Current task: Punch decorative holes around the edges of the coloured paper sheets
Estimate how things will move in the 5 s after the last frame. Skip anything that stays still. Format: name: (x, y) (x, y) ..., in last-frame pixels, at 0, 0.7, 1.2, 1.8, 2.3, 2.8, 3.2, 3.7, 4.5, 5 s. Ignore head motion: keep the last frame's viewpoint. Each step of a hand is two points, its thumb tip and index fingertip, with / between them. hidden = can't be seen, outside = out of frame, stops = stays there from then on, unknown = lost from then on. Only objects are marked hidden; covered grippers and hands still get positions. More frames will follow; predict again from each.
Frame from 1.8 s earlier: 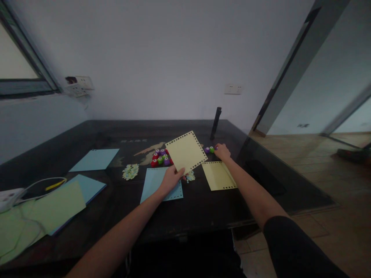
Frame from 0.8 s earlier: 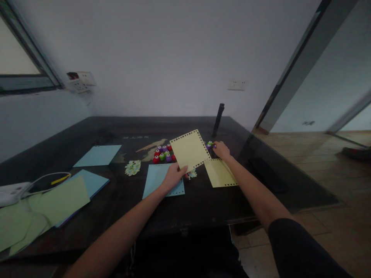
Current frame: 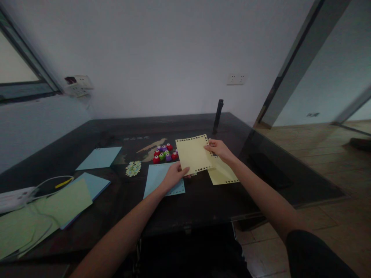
yellow punched paper sheet: (194, 154) (225, 156) (225, 168) stops
left hand: (190, 167)/(190, 165) (210, 162)/(209, 159) (211, 173)/(212, 170) (212, 175)/(215, 168) (212, 176)/(215, 170) (212, 176)/(215, 171) (212, 174)/(215, 166) (172, 162)/(176, 159) (160, 173)/(159, 164) (160, 173)/(160, 164)
right hand: (204, 147)/(205, 147) (232, 150)/(232, 148) (231, 161)/(231, 158) (231, 162)/(232, 159) (231, 162)/(232, 159) (232, 163)/(233, 156) (234, 159)/(233, 156) (225, 157)/(223, 156) (174, 170)/(176, 161) (175, 170)/(175, 163)

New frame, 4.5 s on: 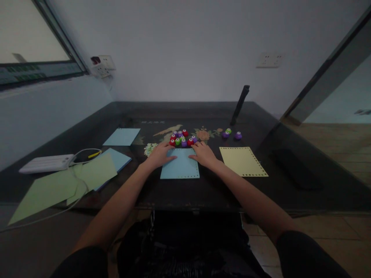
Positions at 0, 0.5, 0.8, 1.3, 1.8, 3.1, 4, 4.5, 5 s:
blue punched paper sheet: (180, 164) (181, 164) (181, 163) (180, 162) (182, 155) (194, 133) (218, 130) (217, 131) (220, 130)
red craft punch: (172, 142) (172, 142) (172, 142) (172, 142) hidden (172, 142) (172, 140) (172, 137) (187, 142)
left hand: (176, 157)/(175, 149) (176, 157)/(175, 149) (175, 157)/(175, 149) (172, 151)/(175, 146) (172, 144)/(169, 140) (171, 140)/(172, 141) (173, 143)/(173, 138) (174, 142)/(172, 137) (191, 145)/(192, 139)
right hand: (189, 156)/(191, 147) (190, 156)/(190, 149) (192, 155)/(191, 149) (191, 152)/(191, 148) (190, 152)/(189, 148) (199, 143)/(199, 141) (219, 141)/(218, 141) stops

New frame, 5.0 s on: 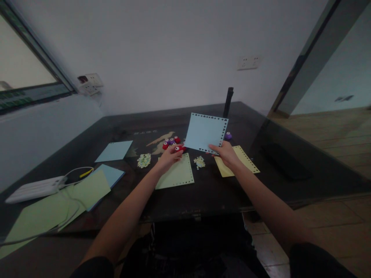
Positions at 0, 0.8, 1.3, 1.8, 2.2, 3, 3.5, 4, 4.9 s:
red craft punch: (179, 149) (194, 149) stops
left hand: (183, 151)/(183, 145) (197, 149)/(196, 147) (197, 152)/(194, 150) stops

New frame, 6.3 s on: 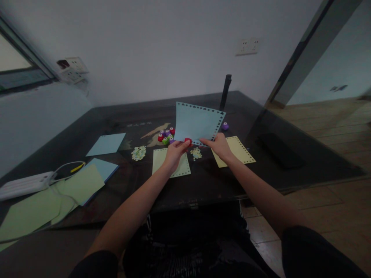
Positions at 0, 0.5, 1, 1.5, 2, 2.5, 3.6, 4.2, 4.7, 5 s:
blue punched paper sheet: (198, 124) (198, 124) (198, 123) (199, 123) (199, 125) (203, 126) (208, 129) (213, 125) (216, 123) (217, 121)
red craft punch: (188, 141) (188, 142) (188, 142) (188, 142) (189, 142) (191, 144) (196, 147) (198, 149) (196, 151) (193, 148)
left hand: (190, 142)/(190, 141) (190, 142)/(190, 142) (190, 141)/(190, 142) (190, 142)/(190, 142) (191, 142)/(191, 142) (194, 143)/(194, 144) (199, 147)/(198, 145) (201, 153)/(198, 144) (196, 158)/(199, 142) (193, 155)/(198, 145)
right hand: (200, 140)/(201, 139) (200, 140)/(201, 139) (200, 140)/(201, 139) (201, 140)/(201, 138) (201, 140)/(201, 139) (204, 142)/(204, 142) (208, 146)/(208, 143) (211, 143)/(211, 139) (213, 141)/(214, 139) (214, 140)/(215, 139)

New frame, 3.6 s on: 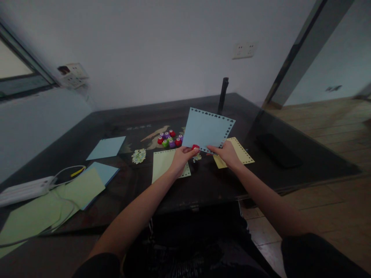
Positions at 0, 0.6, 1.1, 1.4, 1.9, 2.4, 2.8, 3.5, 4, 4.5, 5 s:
blue punched paper sheet: (207, 130) (212, 127) (214, 124) (216, 123) (243, 120) (255, 125) (247, 129) (231, 136) (230, 140) (231, 148) (228, 152)
red craft punch: (195, 148) (197, 151) (195, 152) (192, 150) (190, 142) (202, 130) stops
left hand: (198, 149)/(197, 147) (201, 155)/(198, 145) (195, 160)/(199, 143) (193, 157)/(197, 146) (195, 144)/(192, 141) (208, 132)/(207, 130) (209, 131)/(208, 130) (212, 137)/(212, 140) (211, 143)/(211, 139) (214, 153)/(216, 151) (215, 155)/(217, 155)
right hand: (207, 147)/(207, 144) (210, 144)/(210, 141) (212, 143)/(213, 140) (213, 141)/(214, 140) (239, 137)/(238, 135) (252, 142)/(253, 140) (248, 144)/(249, 142) (241, 148)/(240, 143) (244, 145)/(243, 144) (246, 148)/(246, 142) (245, 152)/(243, 147)

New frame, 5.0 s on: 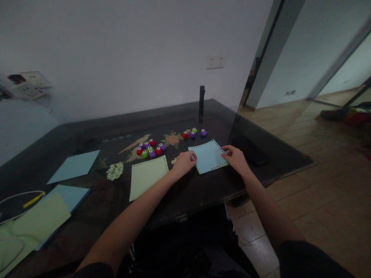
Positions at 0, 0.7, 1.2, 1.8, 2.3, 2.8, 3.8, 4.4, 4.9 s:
green punched paper sheet: (150, 176) (150, 176) (150, 176) (150, 176) (150, 176) (150, 176) (150, 177) (144, 164) (144, 154)
left hand: (195, 161)/(197, 161) (194, 161)/(197, 161) (194, 162)/(197, 161) (195, 161)/(198, 161) (140, 161)/(143, 160) (142, 169)/(141, 162) (143, 170)/(141, 162) (132, 158)/(129, 156) (144, 165)/(145, 165)
right hand: (223, 155)/(221, 150) (222, 156)/(220, 154) (224, 155)/(221, 153) (224, 154)/(221, 151) (184, 151)/(180, 149) (159, 162)/(158, 155) (163, 161)/(159, 156) (158, 160)/(157, 159) (159, 152)/(158, 148)

